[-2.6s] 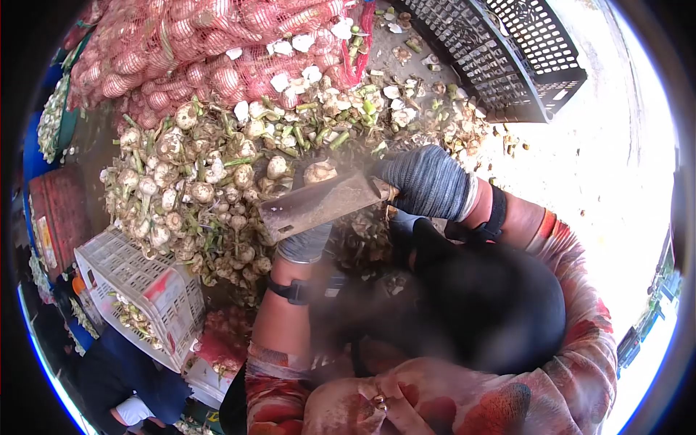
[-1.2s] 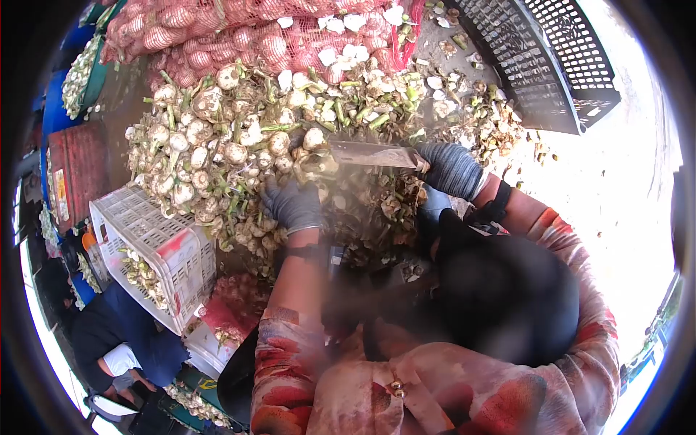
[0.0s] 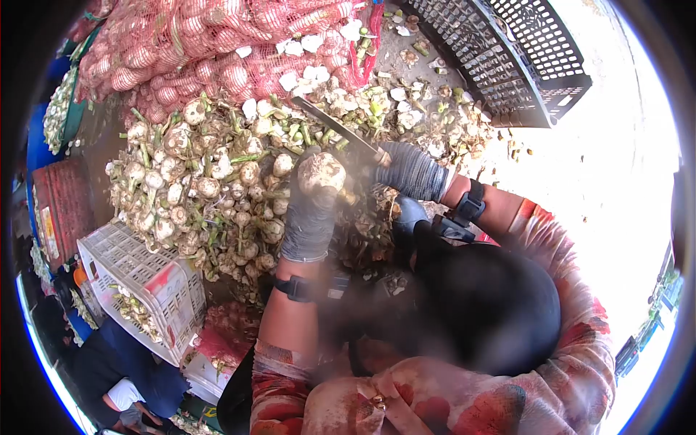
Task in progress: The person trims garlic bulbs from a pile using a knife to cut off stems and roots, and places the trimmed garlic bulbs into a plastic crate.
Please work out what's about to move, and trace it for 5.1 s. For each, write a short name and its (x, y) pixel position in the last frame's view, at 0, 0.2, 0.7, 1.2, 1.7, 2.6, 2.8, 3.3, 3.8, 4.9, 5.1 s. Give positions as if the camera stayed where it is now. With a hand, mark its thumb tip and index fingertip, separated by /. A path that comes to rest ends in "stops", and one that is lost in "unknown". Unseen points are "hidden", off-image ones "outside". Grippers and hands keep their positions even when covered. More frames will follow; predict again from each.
cleaver knife: (337, 128) (323, 210) (337, 226) (386, 103) (354, 172) (341, 117) (329, 177) (335, 224) (391, 122) (323, 220) (326, 220)
garlic bulb: (322, 174) (322, 176) (330, 193) hidden hidden hidden hidden hidden hidden hidden hidden
garlic bulb: (283, 164) (283, 164) (283, 164) (283, 164) (295, 167) (326, 175) (324, 192) (331, 192) (127, 304) hidden hidden
garlic bulb: hidden hidden hidden (294, 192) (294, 192) (294, 192) (294, 192) (294, 192) (294, 192) (322, 189) (328, 186)
left hand: (336, 179)/(323, 156) (341, 204)/(330, 180) (337, 225)/(326, 192) (134, 286)/(138, 251) (305, 176)/(302, 161) (353, 180)/(337, 160) (354, 197)/(340, 169) (331, 215)/(328, 192) (125, 300)/(130, 271) (333, 201)/(311, 170) (336, 202)/(313, 172)
right hand: (364, 175)/(370, 169) (386, 194)/(381, 179) (385, 201)/(375, 182) (410, 139)/(414, 126) (398, 182)/(396, 168) (361, 170)/(361, 158) (384, 186)/(382, 166) (392, 203)/(379, 189) (421, 152)/(422, 134) (385, 210)/(374, 198) (386, 210)/(374, 194)

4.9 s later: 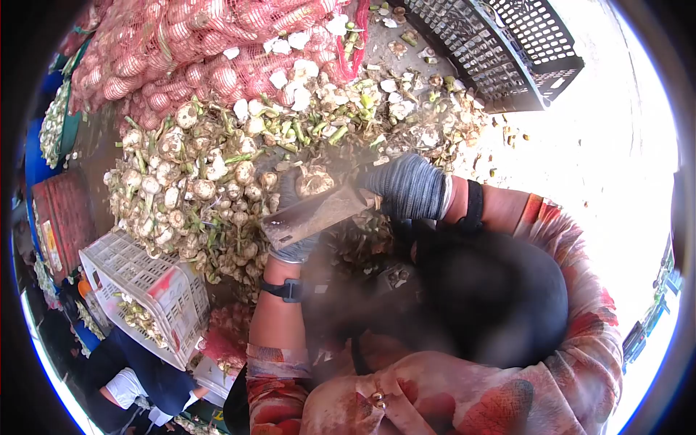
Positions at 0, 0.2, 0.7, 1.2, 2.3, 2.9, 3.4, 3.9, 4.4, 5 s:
cleaver knife: (318, 214) (320, 214) (340, 172) (332, 220) (322, 184) (363, 116) (350, 150) (315, 211) (313, 215) (354, 195)
garlic bulb: (314, 183) (320, 180) (319, 197) (327, 186) hidden hidden hidden hidden hidden hidden
garlic bulb: (275, 203) (275, 203) (275, 203) (275, 203) (275, 203) (275, 203) (286, 197) (300, 188) (308, 190) (323, 199)
left hand: (326, 194)/(303, 165) (329, 196)/(305, 167) (344, 205)/(318, 173) (345, 206)/(319, 181) (331, 181)/(330, 165) (207, 227)/(204, 205) (281, 196)/(270, 187) (307, 198)/(302, 183) (318, 212)/(310, 197) (344, 212)/(329, 189)
right hand: (379, 201)/(367, 189) (381, 201)/(368, 186) (389, 176)/(388, 166) (384, 198)/(373, 185) (378, 187)/(364, 161) (388, 148)/(391, 138) (384, 170)/(391, 153) (377, 199)/(359, 184) (378, 202)/(362, 189) (398, 179)/(391, 165)

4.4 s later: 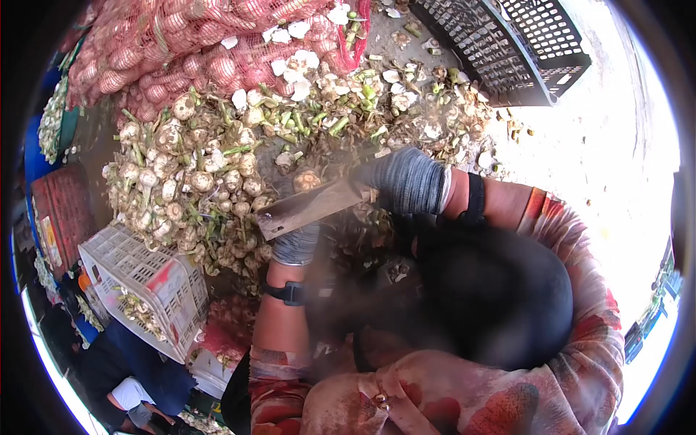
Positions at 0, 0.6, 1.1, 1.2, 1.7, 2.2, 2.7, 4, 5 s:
cleaver knife: (312, 208) (355, 187) (327, 102) (313, 118) (424, 72) (400, 110) (380, 137) (354, 157) (323, 211)
garlic bulb: (308, 182) (322, 192) (321, 162) (332, 150) (375, 108) (349, 149) (319, 199) (319, 215) (322, 170)
left hand: (317, 205)/(310, 189) (344, 205)/(328, 182) (345, 178)/(323, 151) (349, 173)/(340, 149) (354, 130)/(346, 114) (380, 120)/(366, 112) (310, 177)/(314, 170) (315, 199)/(318, 191) (324, 194)/(322, 178)
right hand: (379, 195)/(362, 182) (400, 172)/(393, 158) (345, 174)/(342, 165) (345, 173)/(340, 165) (428, 119)/(428, 107) (420, 139)/(422, 126) (408, 156)/(409, 142) (384, 178)/(381, 159) (389, 191)/(373, 177)

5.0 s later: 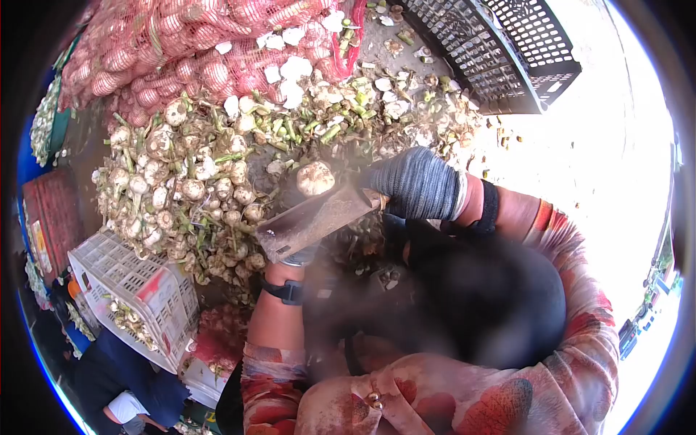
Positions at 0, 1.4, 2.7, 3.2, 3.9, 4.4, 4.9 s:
cleaver knife: (318, 221) (344, 159) (271, 154) (338, 100) (318, 231) (334, 155) (353, 123)
garlic bulb: hidden hidden hidden (319, 170) (316, 189) (312, 214) hidden
left hand: (317, 202)/(315, 187) (266, 213)/(256, 201) (325, 198)/(311, 181) (329, 181)/(312, 159) (332, 215)/(333, 189) (338, 231)/(318, 193) (139, 290)/(143, 267)
right hand: (383, 200)/(367, 186) (391, 171)/(385, 153) (321, 193)/(322, 167) (352, 158)/(352, 166) (382, 199)/(359, 186) (383, 155)/(379, 145) (386, 144)/(388, 130)

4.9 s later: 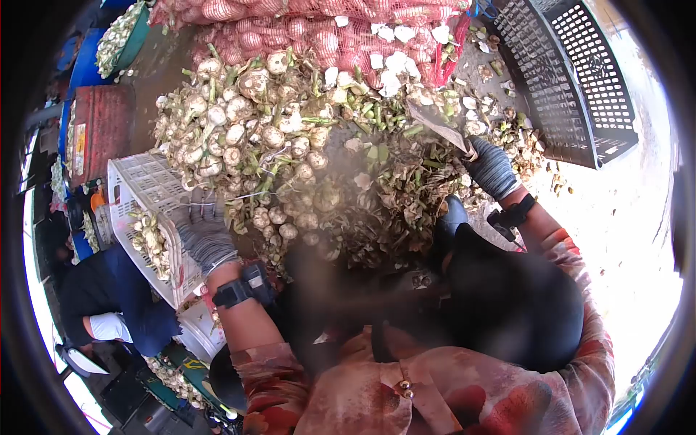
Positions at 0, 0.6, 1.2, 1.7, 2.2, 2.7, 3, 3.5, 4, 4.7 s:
cleaver knife: (438, 127) (405, 162) (377, 206) (413, 154) (409, 114) (425, 150) (400, 132) (416, 172) (418, 172) (406, 124)
garlic bulb: hidden hidden (362, 181) (373, 189) (418, 166) (360, 187) (395, 200) (387, 203) (379, 206) (399, 209)
left hand: (185, 210)/(196, 190) (315, 182)/(305, 172) (372, 207)/(368, 180) (393, 200)/(383, 180) (408, 170)/(392, 144) (369, 186)/(369, 177) (392, 179)/(393, 169) (403, 173)/(394, 173) (381, 183)/(387, 189) (403, 187)/(412, 194)
right hand: (462, 155)/(466, 144) (444, 178)/(442, 165) (439, 204)/(420, 184) (448, 184)/(451, 169) (418, 182)/(411, 154) (449, 179)/(454, 167) (435, 170)/(439, 151) (438, 192)/(439, 184) (440, 189)/(443, 183) (429, 183)/(430, 176)

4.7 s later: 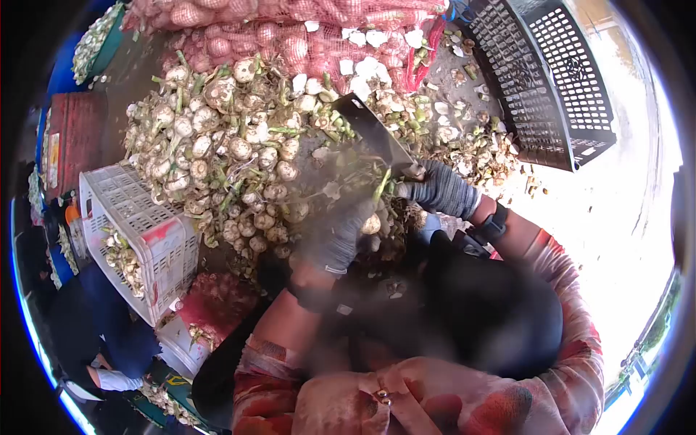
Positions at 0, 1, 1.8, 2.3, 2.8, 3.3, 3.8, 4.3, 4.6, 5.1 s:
cleaver knife: (375, 134) (386, 128) (309, 227) (378, 155) (323, 174) (383, 149) (359, 183) (383, 132) (368, 157) (363, 173)
garlic bulb: hidden hidden (315, 194) (320, 216) (355, 199) (283, 225) (329, 253) (97, 281) hidden hidden
left hand: (373, 200)/(383, 207) (252, 222)/(239, 221) (332, 214)/(309, 184) (346, 221)/(312, 186) (358, 184)/(359, 165) (270, 197)/(280, 198) (301, 215)/(331, 219) (155, 224)/(170, 201) (294, 200)/(274, 189) (330, 198)/(317, 177)
right hand: (400, 194)/(401, 186) (401, 167)/(408, 159) (381, 214)/(359, 197) (401, 176)/(403, 164) (367, 210)/(360, 173) (415, 178)/(419, 164) (397, 195)/(396, 180) (405, 170)/(406, 159) (401, 187)/(406, 170) (399, 197)/(401, 182)

